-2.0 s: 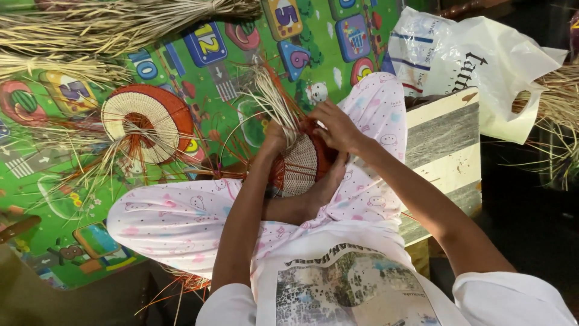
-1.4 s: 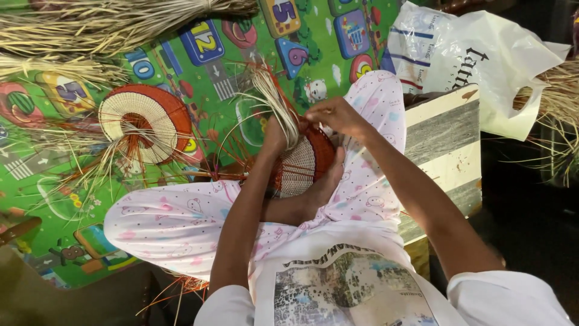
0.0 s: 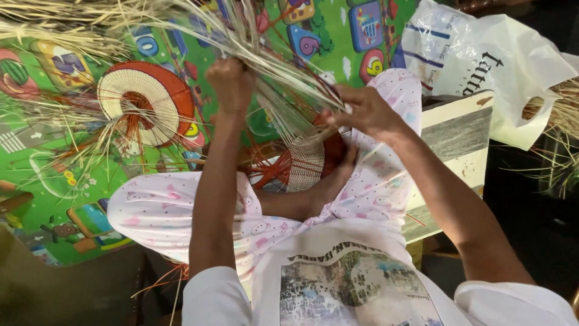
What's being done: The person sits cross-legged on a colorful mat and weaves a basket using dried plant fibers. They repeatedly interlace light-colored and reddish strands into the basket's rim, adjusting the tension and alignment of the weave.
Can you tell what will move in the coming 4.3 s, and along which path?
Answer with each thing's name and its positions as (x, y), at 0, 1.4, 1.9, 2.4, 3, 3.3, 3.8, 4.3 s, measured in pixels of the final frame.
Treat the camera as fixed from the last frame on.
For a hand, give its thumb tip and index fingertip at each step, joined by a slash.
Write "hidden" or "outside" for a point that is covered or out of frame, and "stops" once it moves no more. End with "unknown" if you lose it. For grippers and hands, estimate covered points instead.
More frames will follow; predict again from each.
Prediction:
partly woven red and cream basket with loose fiber ends: (306, 159) (316, 163) (311, 159) (322, 159) (315, 160) stops
left hand: (232, 71)/(236, 80) (269, 64)/(242, 44) (298, 109)/(298, 111) (319, 125)/(323, 119) (316, 112)/(309, 113) (310, 116)/(300, 113) (320, 116)/(305, 117) (321, 113)/(308, 115)
right hand: (327, 125)/(323, 119) (440, 276)/(417, 268) (321, 115)/(319, 120) (394, 32)/(393, 38) (330, 112)/(328, 117) (324, 103)/(324, 112) (342, 77)/(336, 85) (336, 63)/(325, 71)

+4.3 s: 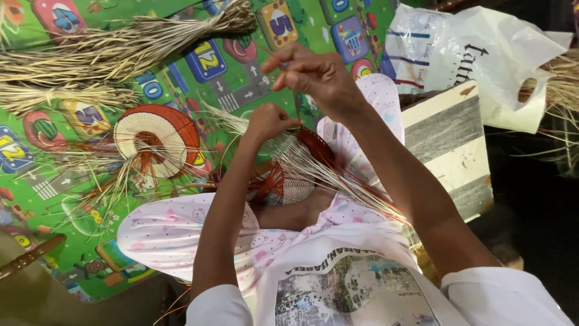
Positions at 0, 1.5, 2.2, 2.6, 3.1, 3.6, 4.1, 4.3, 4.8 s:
partly woven red and cream basket with loose fiber ends: (298, 168) (292, 185) (292, 182) (295, 177) (301, 179) (306, 181) (300, 179) (294, 189) (292, 174)
left hand: (299, 124)/(289, 127) (234, 171)/(239, 178) (268, 186)/(266, 186) (262, 196)/(260, 196) (263, 208)/(263, 204) (154, 233)/(157, 234) (234, 295)/(233, 295) (230, 298)/(229, 303) (272, 172)/(272, 172)
right hand: (281, 78)/(275, 86) (267, 163)/(262, 162) (275, 161)/(278, 160) (269, 158)/(274, 154) (274, 206)/(268, 198) (282, 200)/(267, 192) (274, 204)/(265, 199) (274, 156)/(263, 159) (302, 129)/(298, 130)

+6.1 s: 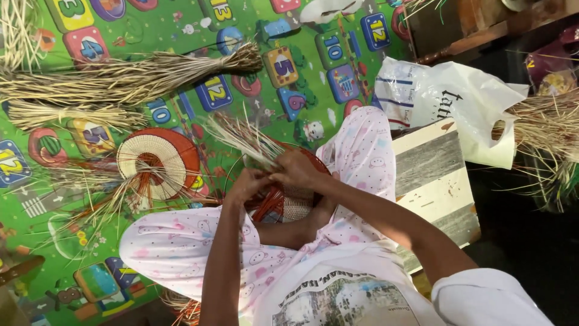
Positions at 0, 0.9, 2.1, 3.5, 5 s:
left hand: (274, 186)/(273, 185) (279, 178)/(276, 172) (279, 174)/(278, 172) (279, 182)/(275, 171) (278, 173)/(273, 167)
right hand: (267, 179)/(279, 170) (281, 172)/(283, 171) (264, 164)/(270, 159) (282, 175)/(287, 171) (273, 160)/(276, 159)

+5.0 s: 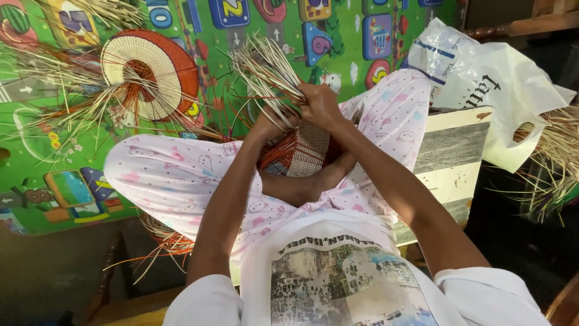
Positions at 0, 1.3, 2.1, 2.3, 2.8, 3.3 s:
left hand: (297, 121)/(293, 113) (303, 120)/(297, 112) (306, 124)/(304, 115) (301, 120)/(300, 111) (316, 115)/(314, 108) (318, 111)/(317, 103)
right hand: (297, 104)/(301, 104) (315, 119)/(320, 118) (299, 105)/(312, 103) (308, 120)/(319, 116) (318, 111)/(320, 106) (314, 108)/(319, 104)

